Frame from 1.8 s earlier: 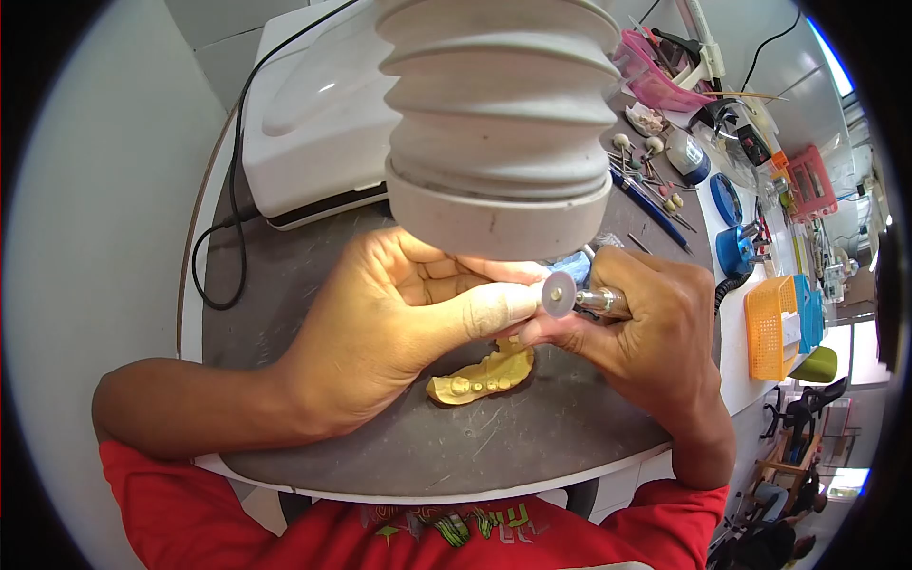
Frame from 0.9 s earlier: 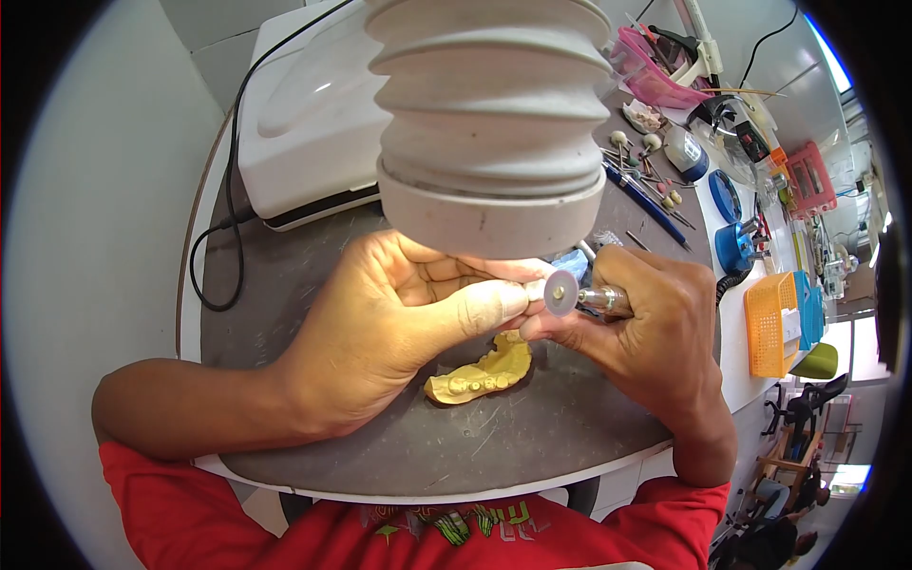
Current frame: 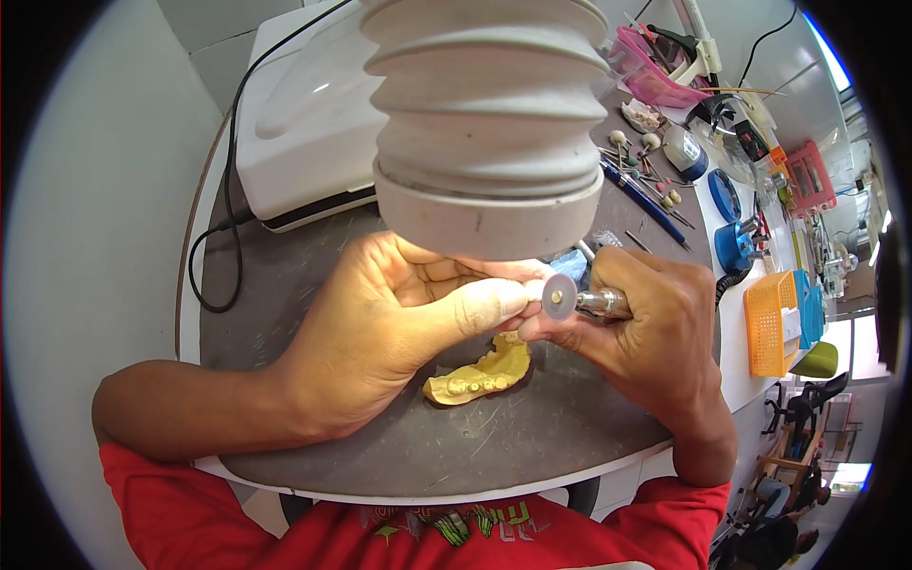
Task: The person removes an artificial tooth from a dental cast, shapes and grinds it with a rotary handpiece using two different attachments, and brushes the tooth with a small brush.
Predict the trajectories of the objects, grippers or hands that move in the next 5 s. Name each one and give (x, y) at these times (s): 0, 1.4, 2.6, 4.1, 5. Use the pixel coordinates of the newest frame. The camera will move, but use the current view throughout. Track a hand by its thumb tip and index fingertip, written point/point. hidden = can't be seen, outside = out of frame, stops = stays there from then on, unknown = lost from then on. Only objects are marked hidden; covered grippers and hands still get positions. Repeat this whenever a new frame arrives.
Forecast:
small white artificial tooth: (534, 291) (526, 276) (525, 288) (552, 332) (542, 336)
black and silver rotary handpiece: (611, 304) (629, 297) (694, 282) (627, 324) (619, 331)
left hand: (513, 299)/(536, 278) (509, 287)/(533, 255) (499, 296)/(519, 265) (526, 338)/(536, 311) (527, 342)/(523, 320)
right hand: (522, 341)/(612, 312) (538, 340)/(632, 303) (612, 302)/(667, 283) (537, 379)/(635, 329) unknown

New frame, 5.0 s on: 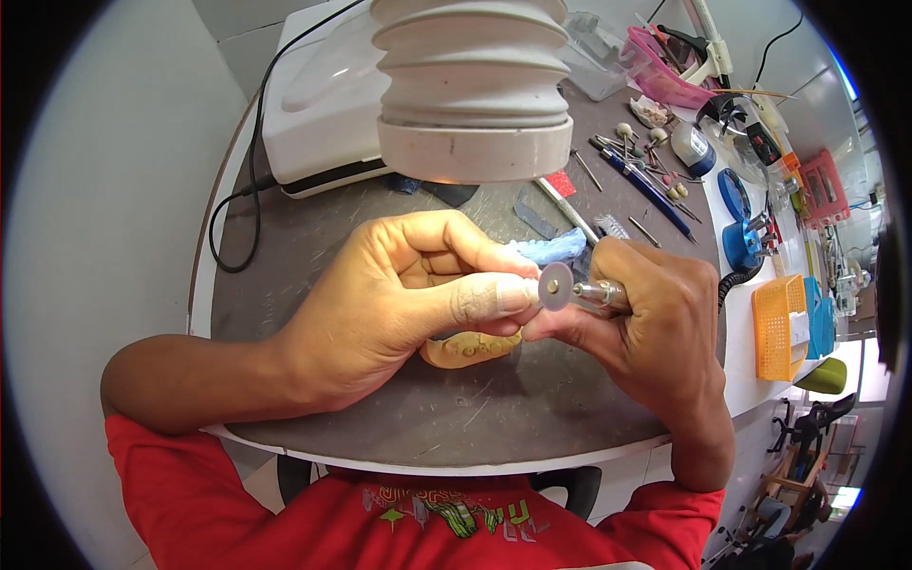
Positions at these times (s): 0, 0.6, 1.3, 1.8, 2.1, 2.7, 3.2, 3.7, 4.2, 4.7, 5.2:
small white artificial tooth: (532, 291) (533, 290) (520, 268) (485, 247) (467, 237) (436, 219) (436, 219) (436, 219) (436, 219) hidden hidden
black and silver rotary handpiece: (613, 299) (607, 304) (718, 250) (822, 275) (765, 332) (773, 308) (731, 375) (707, 349) (700, 337) (711, 285) (695, 261)
blue-handled toothbrush: (611, 229) (611, 229) (611, 229) (611, 229) (611, 229) (611, 229) (611, 229) (611, 229) (611, 229) (611, 229) (652, 316)
left hand: (515, 293)/(514, 274) (516, 289)/(518, 272) (505, 264)/(523, 256) (437, 239)/(444, 228) (417, 232)/(431, 210) (585, 471)/(625, 428) (699, 448)/(699, 408) (703, 435)/(691, 412) (703, 420)/(689, 406) (541, 381)/(544, 383) (420, 224)/(437, 204)

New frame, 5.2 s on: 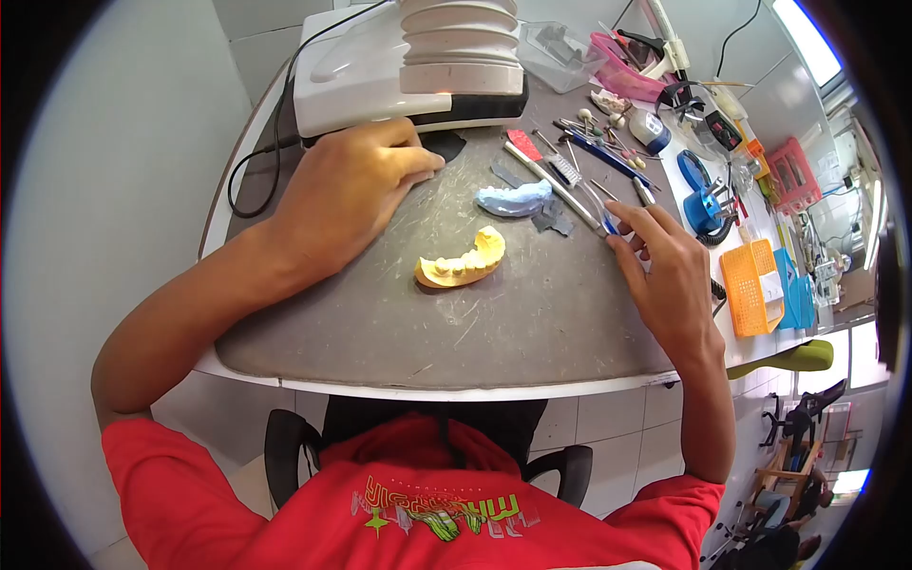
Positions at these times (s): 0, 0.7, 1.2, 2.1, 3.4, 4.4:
small white artificial tooth: hidden (467, 140) (471, 145) (478, 155) (490, 162) (480, 159)
blue-handled toothbrush: (606, 219) (619, 173) (602, 159) (607, 170) (592, 194) (593, 177)
left hand: (414, 171)/(428, 156) (455, 127)/(469, 125) (465, 139)/(474, 129) (461, 143)/(473, 135) (475, 152)/(478, 140) (473, 147)/(477, 136)
right hand: (620, 241)/(619, 211) (636, 190)/(624, 159) (603, 169)/(576, 123) (621, 175)/(588, 132) (629, 208)/(581, 164) (631, 190)/(593, 145)

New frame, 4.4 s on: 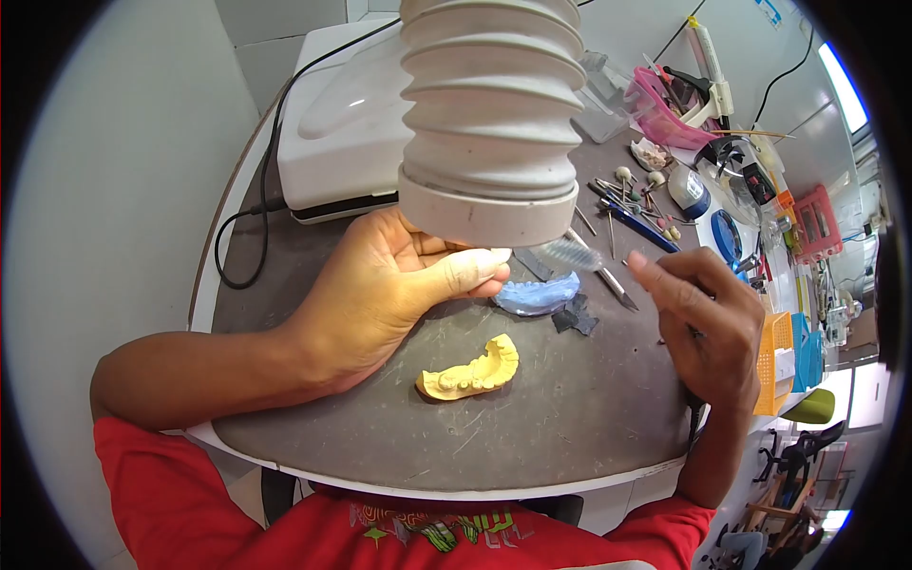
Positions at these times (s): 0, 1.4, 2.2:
blue-handled toothbrush: (630, 281) (632, 253) (623, 268)
left hand: (498, 260)/(504, 230) (475, 241)/(498, 229) (477, 238)/(500, 226)
right hand: (668, 298)/(639, 254) (643, 266)/(639, 221) (650, 255)/(651, 220)

